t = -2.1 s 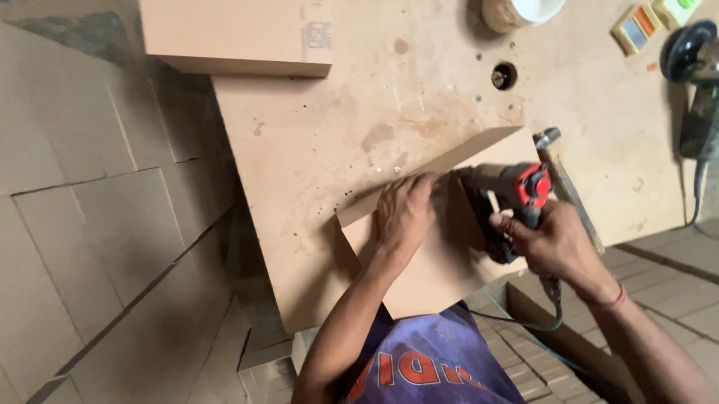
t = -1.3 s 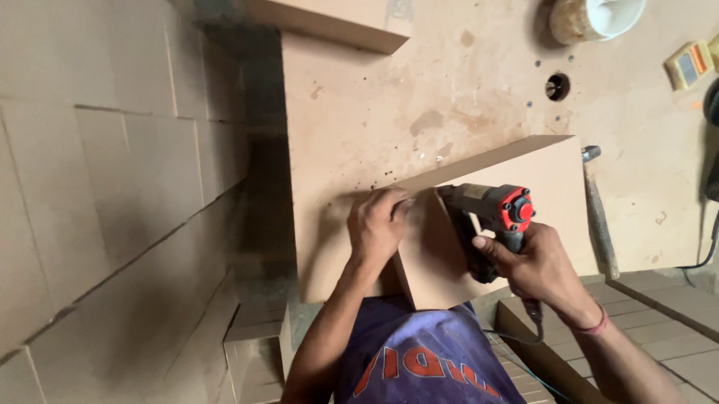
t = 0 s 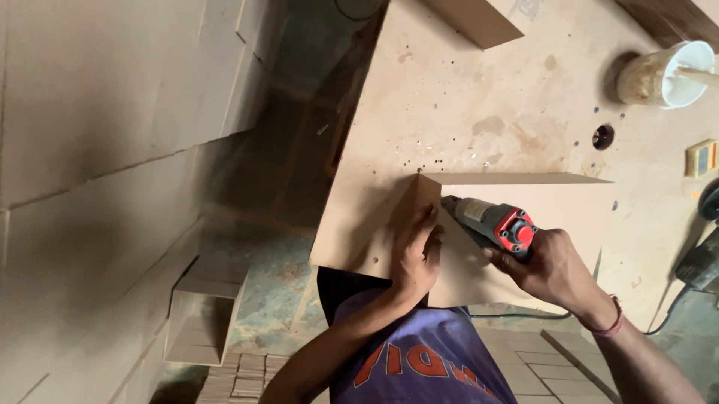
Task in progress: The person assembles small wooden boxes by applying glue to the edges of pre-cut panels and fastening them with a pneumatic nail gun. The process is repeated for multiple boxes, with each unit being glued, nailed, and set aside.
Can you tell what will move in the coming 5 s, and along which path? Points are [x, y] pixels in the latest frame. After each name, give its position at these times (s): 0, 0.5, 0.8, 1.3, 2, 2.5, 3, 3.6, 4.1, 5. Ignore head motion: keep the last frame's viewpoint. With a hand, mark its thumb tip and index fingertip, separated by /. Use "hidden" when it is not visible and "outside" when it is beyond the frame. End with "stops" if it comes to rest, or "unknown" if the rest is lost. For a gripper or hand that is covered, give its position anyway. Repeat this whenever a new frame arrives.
red and grey pneumatic nail gun: [494, 224] [498, 223] [502, 224] [502, 238] [504, 263] [509, 281] [497, 303] [536, 271] [708, 232] [664, 217]
closed wooden box: [511, 233] [503, 242] [501, 245] [509, 229] [526, 236] [526, 262] [529, 261] [529, 267] [537, 227] [544, 231]
left hand: [435, 237]/[435, 209] [439, 232]/[437, 218] [438, 234]/[434, 221] [437, 245]/[433, 237] [439, 264]/[436, 258] [443, 281]/[436, 271] [444, 288]/[425, 268] [436, 284]/[409, 258] [410, 234]/[404, 219] [409, 218]/[381, 179]
right hand: [487, 254]/[504, 249] [514, 250]/[516, 233] [520, 251]/[527, 239] [530, 267]/[515, 243] [524, 290]/[507, 253] [533, 301]/[512, 267] [542, 322]/[498, 280] [535, 292]/[550, 282] [695, 221]/[694, 226] [579, 246]/[576, 203]

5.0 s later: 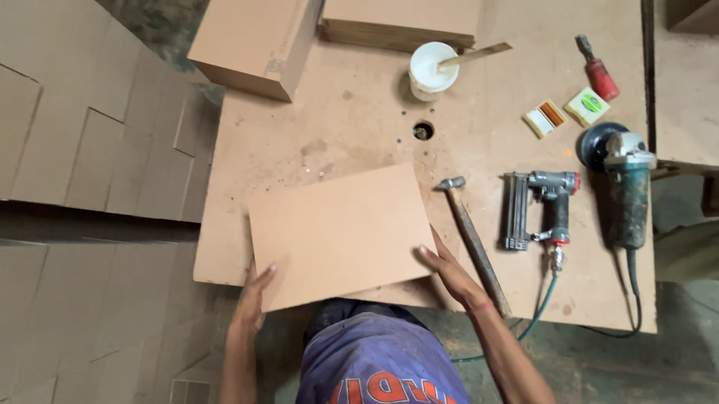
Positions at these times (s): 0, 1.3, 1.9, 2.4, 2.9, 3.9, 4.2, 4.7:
closed wooden box: [340, 236] outside outside outside outside stops
left hand: [275, 268]/[268, 251] [152, 37]/[153, 60] [157, 23]/[159, 21] [156, 14]/[158, 8] [203, 278]/[197, 279] outside outside outside
right hand: [418, 249]/[425, 222] [243, 14]/[278, 7] outside outside [285, 264]/[280, 233] unknown

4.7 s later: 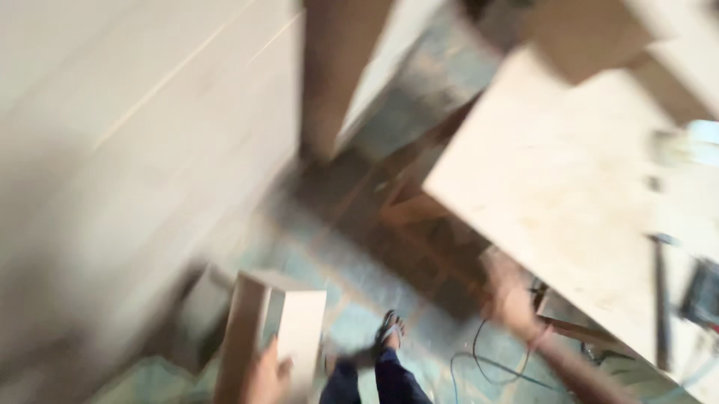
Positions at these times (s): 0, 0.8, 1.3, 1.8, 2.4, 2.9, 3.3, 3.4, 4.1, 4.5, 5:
open rectangular wooden frame: [273, 337] [581, 165] [599, 173] [663, 152] [663, 152] [663, 152] [663, 152] [663, 152] [663, 152] [653, 132] [655, 133]
wooden glue stick: outside outside outside outside [678, 281] [693, 271] [644, 236] [643, 234] [545, 140] [620, 199] [618, 247]
left hand: [298, 360]/[289, 336] [551, 226]/[571, 218] [502, 168]/[501, 150] [541, 125]/[538, 98] [549, 78]/[535, 85] [532, 86]/[525, 91] [531, 92]/[528, 91] [531, 95]/[528, 93] [540, 101]/[574, 70] [535, 113]/[555, 101] [559, 176]/[567, 166]
right hand: [480, 295]/[487, 253] outside outside outside [621, 283]/[630, 282] [606, 278]/[633, 275] [570, 256]/[603, 247] [569, 249]/[600, 244] [513, 181]/[546, 153] [573, 212]/[589, 209] [563, 254]/[587, 254]

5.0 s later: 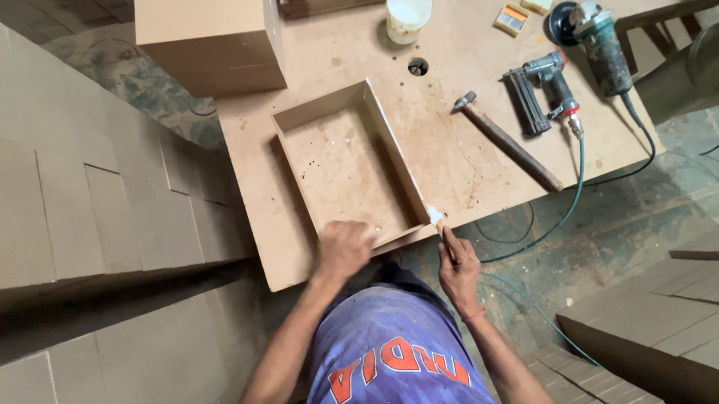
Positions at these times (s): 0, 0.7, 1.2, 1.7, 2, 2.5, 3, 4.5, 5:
open rectangular wooden frame: [352, 168] [364, 168] [366, 169] [340, 178] [352, 169] stops
wooden glue stick: [443, 230] [368, 271] [382, 271] [450, 219] [463, 175] [451, 169] [393, 218] [447, 224] [384, 248]
left hand: [373, 239]/[365, 229] [306, 247]/[302, 238] [326, 224]/[330, 204] [401, 200]/[391, 198] [316, 216]/[308, 203] [279, 244]/[272, 239] [283, 250]/[277, 244] [347, 206]/[338, 195] [320, 243]/[313, 226]
right hand: [442, 246]/[445, 228] [400, 292]/[385, 263] [396, 287]/[392, 266] [449, 237]/[443, 227] [461, 199]/[463, 183] [449, 205]/[449, 181] [411, 240]/[401, 218] [446, 240]/[452, 223] [405, 269]/[402, 242]

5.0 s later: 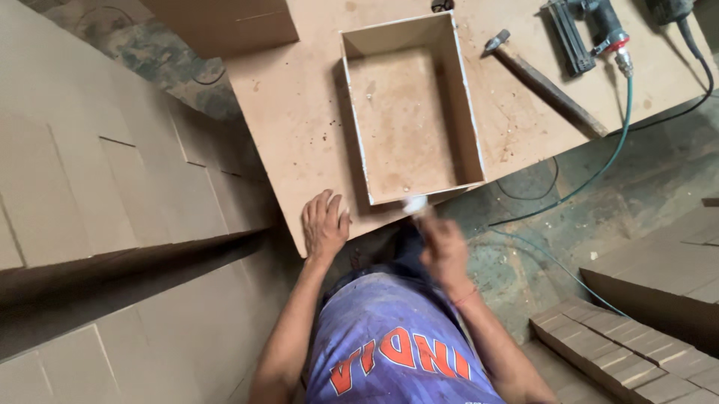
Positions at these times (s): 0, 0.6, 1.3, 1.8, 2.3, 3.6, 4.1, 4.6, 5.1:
open rectangular wooden frame: [411, 108] [411, 108] [404, 108] [347, 136] [349, 125] [400, 130] [505, 42] stops
wooden glue stick: [424, 217] [372, 240] [513, 170] outside outside stops
flat wooden panel: hidden hidden hidden outside outside outside outside outside [434, 26]
left hand: [346, 214]/[337, 197] [344, 212]/[337, 197] [360, 221]/[352, 209] [286, 241]/[297, 229] [339, 253]/[328, 242] [333, 244]/[340, 233] [328, 144]/[307, 149] [375, 140]/[331, 130] [416, 174]/[342, 153]
right hand: [437, 235]/[434, 208] [391, 262]/[380, 228] [502, 168]/[494, 167] [487, 8]/[488, 3] outside outside outside [513, 40]/outside [500, 79]/[491, 38]

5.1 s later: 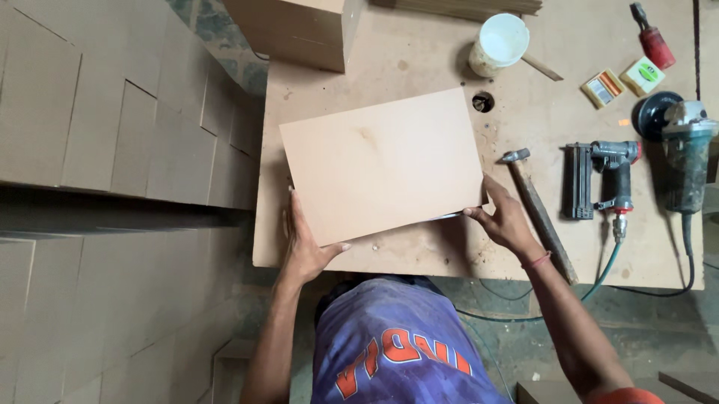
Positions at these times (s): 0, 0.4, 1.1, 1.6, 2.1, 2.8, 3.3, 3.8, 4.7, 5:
red and grey pneumatic nail gun: [601, 175] [601, 175] [601, 175] [601, 175] [601, 175] [604, 174] [588, 200] [501, 225] [491, 225] [460, 229]
flat wooden panel: [384, 166] [387, 172] [389, 171] [389, 171] [395, 169] [403, 172] [393, 166] [362, 169] [354, 172] [348, 173]
left hand: [347, 247]/[291, 194] [348, 245]/[296, 194] [335, 243]/[314, 215] [335, 243]/[316, 220] [328, 239]/[316, 224] [324, 242]/[313, 229] stops
right hand: [464, 212]/[479, 171] [460, 219]/[480, 182] [473, 214]/[481, 190] [477, 212]/[483, 190] [482, 210]/[485, 193] [605, 181]/[629, 183] [590, 215]/[591, 212] [498, 244]/[505, 242] [488, 247]/[499, 248] [460, 250]/[470, 248]

